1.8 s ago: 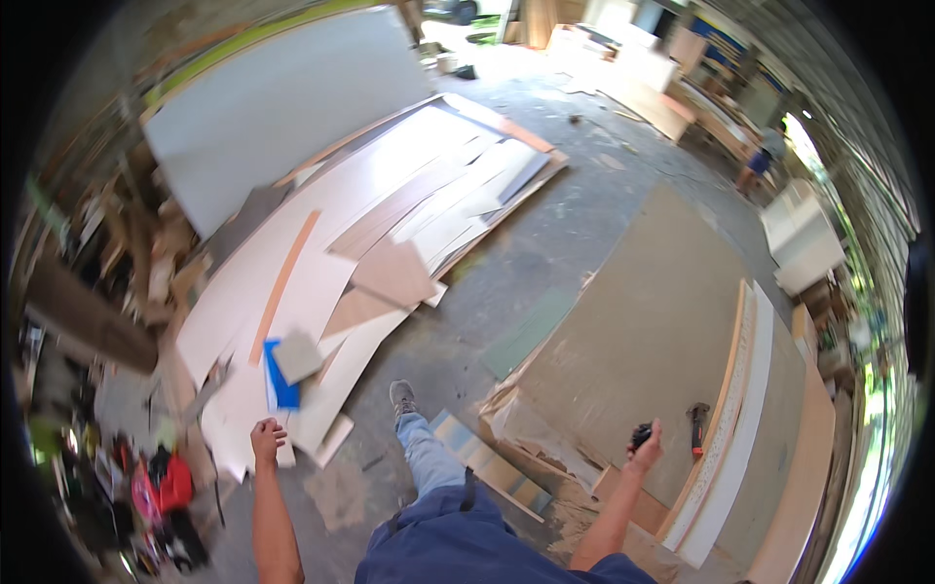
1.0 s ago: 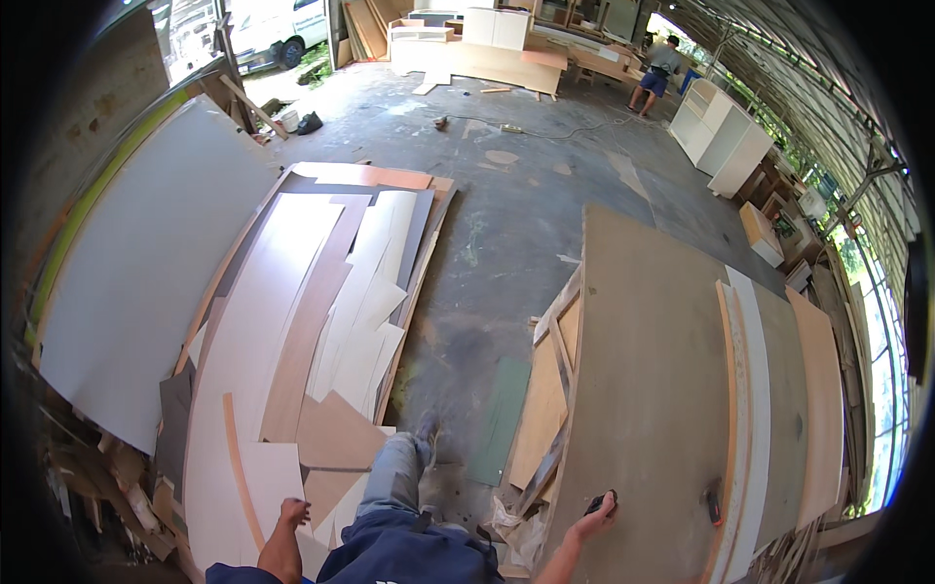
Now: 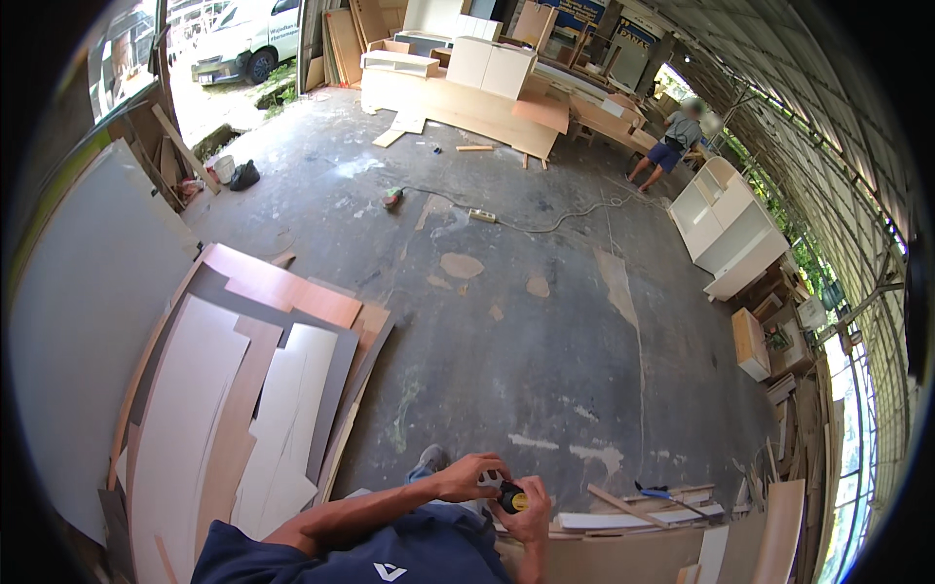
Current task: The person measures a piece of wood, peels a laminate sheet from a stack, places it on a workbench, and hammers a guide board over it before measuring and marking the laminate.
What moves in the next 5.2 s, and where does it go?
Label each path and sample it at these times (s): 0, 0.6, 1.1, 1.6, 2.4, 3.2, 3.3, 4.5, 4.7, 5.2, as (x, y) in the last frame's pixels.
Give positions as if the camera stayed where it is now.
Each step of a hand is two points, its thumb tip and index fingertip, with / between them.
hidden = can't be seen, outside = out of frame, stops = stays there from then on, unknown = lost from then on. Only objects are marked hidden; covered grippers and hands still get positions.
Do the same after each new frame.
black and yellow tape measure: (511, 498) (566, 287) (640, 259) (647, 183) (648, 148) (616, 112) (612, 109) (600, 92) (599, 94) (589, 101)
left hand: (501, 494)/(511, 478) (531, 268)/(530, 266) (580, 174)/(581, 174) (540, 140)/(540, 140) (566, 147)/(561, 149) (573, 163)/(572, 167) (574, 152)/(571, 155) (592, 143)/(591, 145) (583, 132)/(581, 134) (579, 122)/(575, 123)
right hand: (493, 501)/(513, 483) (555, 290)/(561, 284) (634, 258)/(639, 256) (644, 185)/(643, 182) (646, 148)/(648, 149) (615, 112)/(616, 111) (611, 110)/(611, 108) (600, 93)/(600, 93) (598, 95)/(599, 95) (587, 101)/(589, 101)

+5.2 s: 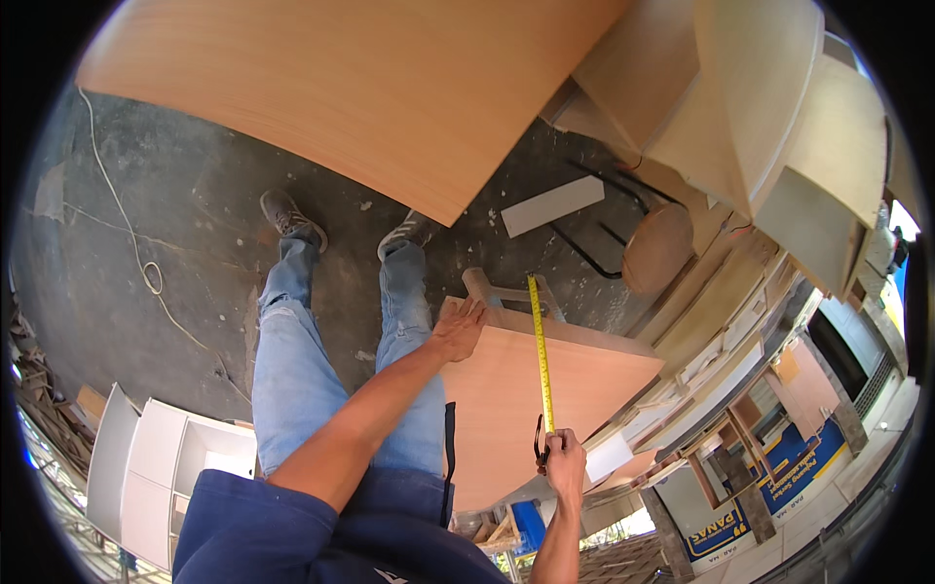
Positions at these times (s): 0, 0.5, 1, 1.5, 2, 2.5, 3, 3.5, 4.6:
black and yellow tape measure: (552, 445) (539, 433) (531, 434) (531, 433) (524, 439) (519, 451) (521, 458) stops
left hand: (470, 329)/(483, 308) (464, 349)/(473, 326) (464, 349)/(470, 330) (463, 342)/(489, 311) (461, 350)/(483, 315) stops
right hand: (555, 437)/(551, 444) (534, 423)/(533, 431) (526, 415)/(527, 435) (518, 425)/(530, 438) (514, 430)/(525, 436) (507, 447)/(523, 446) (506, 458)/(525, 445) stops

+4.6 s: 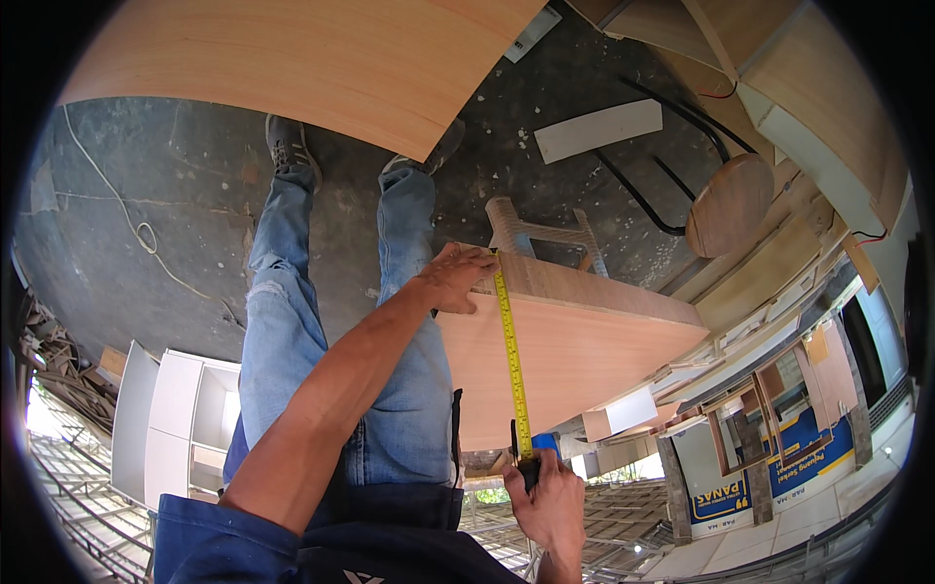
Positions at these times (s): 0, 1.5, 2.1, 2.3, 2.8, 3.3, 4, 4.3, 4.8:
black and yellow tape measure: (529, 470) (533, 466) (527, 408) (504, 393) (390, 339) (391, 297) (358, 192) (166, 178) hidden
left hand: (469, 309)/(496, 264) (470, 311)/(499, 264) (309, 242)/(310, 203) (218, 217)/(213, 193) (133, 223)/(137, 206) (72, 180)/(80, 159) (57, 179)/(66, 167) unknown
right hand: (510, 471)/(537, 455) (516, 466)/(539, 457) (528, 397)/(525, 404) (511, 384)/(501, 389) (396, 332)/(383, 329) (402, 283)/(386, 274) (423, 200)/(385, 168) (180, 168)/(178, 157) unknown

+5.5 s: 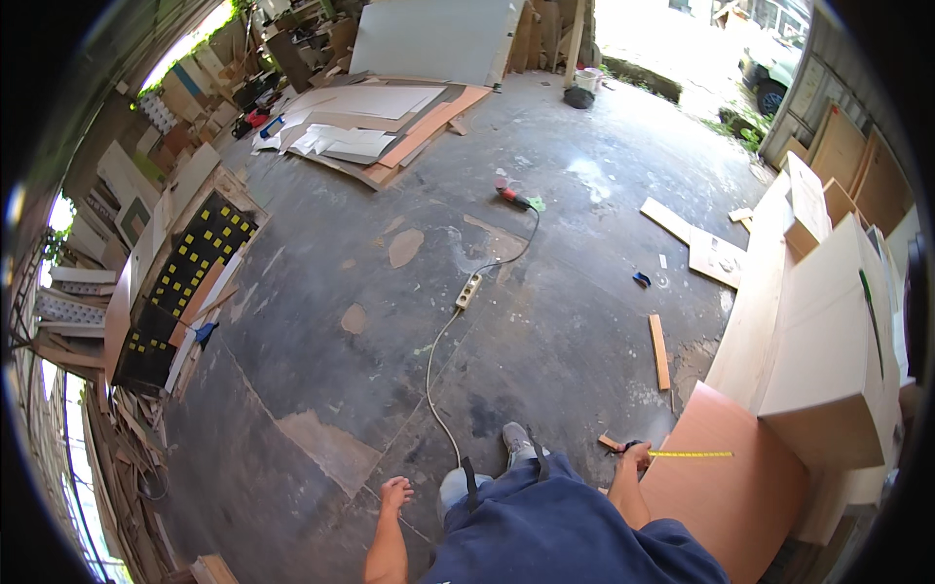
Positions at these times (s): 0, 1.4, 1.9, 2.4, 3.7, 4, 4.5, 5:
black and yellow tape measure: (634, 451) (401, 179) (411, 182) (439, 177) (424, 143) (418, 139) (413, 144) (413, 134)
large orange wood-grain laminate sheet: (425, 127) (425, 127) (425, 127) (425, 127) (425, 127) (425, 127) (425, 127) (407, 118)
bunch of grey, white and beige laminate sheets: (355, 121) (355, 121) (355, 121) (355, 121) (355, 121) (371, 136) (366, 128) (350, 126)
left hand: (407, 480)/(405, 477) (292, 271)/(293, 277) (300, 216)/(301, 220) (355, 151)/(354, 154) (396, 152)/(402, 153) (394, 146)/(394, 147) (370, 115)/(371, 116) (355, 99)/(358, 100)
right hand: (649, 436)/(635, 448) (392, 174)/(407, 178) (408, 176)/(413, 183) (443, 172)/(442, 174) (423, 142)/(423, 145) (416, 138)/(415, 140) (410, 139)/(418, 145) (408, 131)/(409, 135)

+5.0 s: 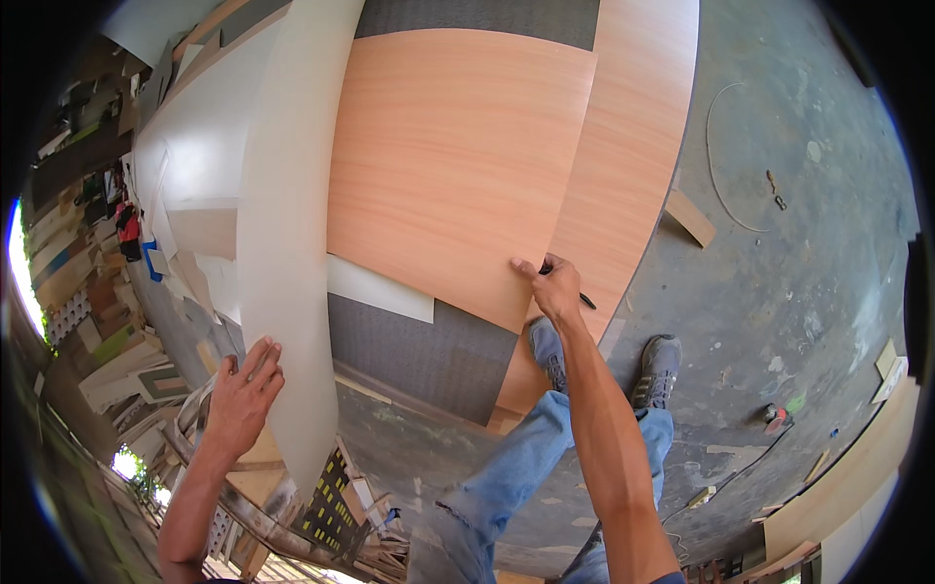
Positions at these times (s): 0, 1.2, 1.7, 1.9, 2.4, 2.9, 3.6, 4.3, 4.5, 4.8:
black and yellow tape measure: (549, 274) (388, 371) (457, 370) (488, 351) (543, 284) (488, 300) (491, 281) (471, 299) (536, 374) (850, 457)
large orange wood-grain laminate sheet: (453, 172) (313, 147) (366, 192) (397, 196) (447, 195) (362, 185) (457, 150) (388, 142) (355, 176) (518, 171)
bunch of grey, white and beige laminate sheets: (270, 219) (219, 246) (204, 244) (184, 239) (176, 241) (175, 246) (163, 241) (119, 249) (98, 258) (99, 245)
left hand: (267, 390)/(272, 374) (235, 409)/(248, 374) (245, 401)/(247, 372) (287, 395)/(286, 368) (308, 394)/(303, 392) (205, 420)/(207, 399) (442, 328)/(436, 319) (340, 280)/(333, 274) (278, 298)/(272, 280) (259, 302)/(262, 274)
right hand: (522, 265)/(531, 272) (331, 400)/(343, 400) (422, 371)/(449, 377) (450, 351)/(476, 357) (507, 236)/(507, 254) (433, 273)/(446, 291) (444, 270)/(486, 291) (429, 299)/(476, 322) (483, 359)/(536, 378) (808, 459)/(803, 446)

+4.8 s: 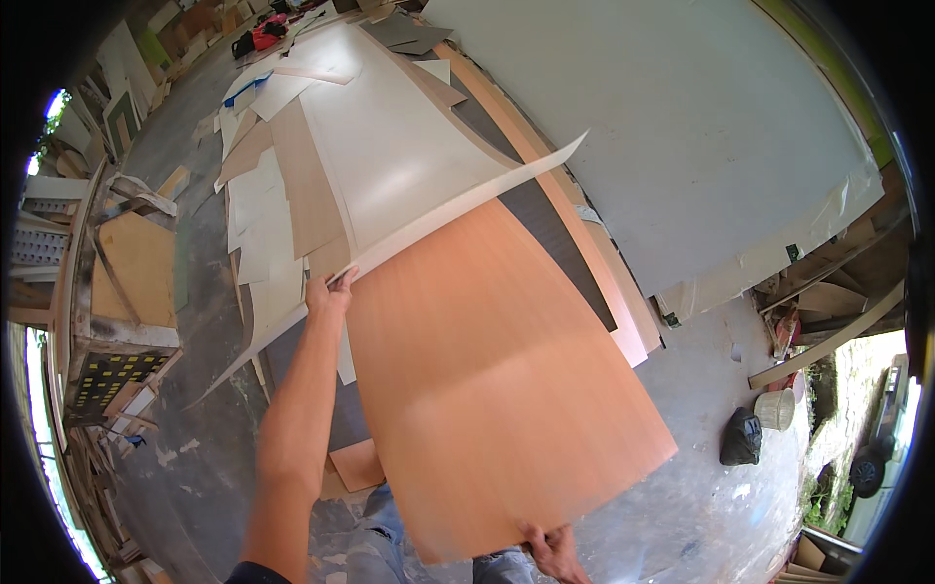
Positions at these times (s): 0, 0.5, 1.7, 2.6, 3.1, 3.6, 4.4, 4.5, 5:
large orange wood-grain laminate sheet: (489, 380) (580, 392) outside outside outside outside hidden hidden hidden
bunch of grey, white and beige laminate sheets: (358, 175) (321, 175) (339, 376) stops
left hand: (321, 276)/(334, 266) (308, 242)/(321, 243) outside outside outside/(568, 575) outside unknown
right hand: (520, 528)/(519, 530) outside unknown

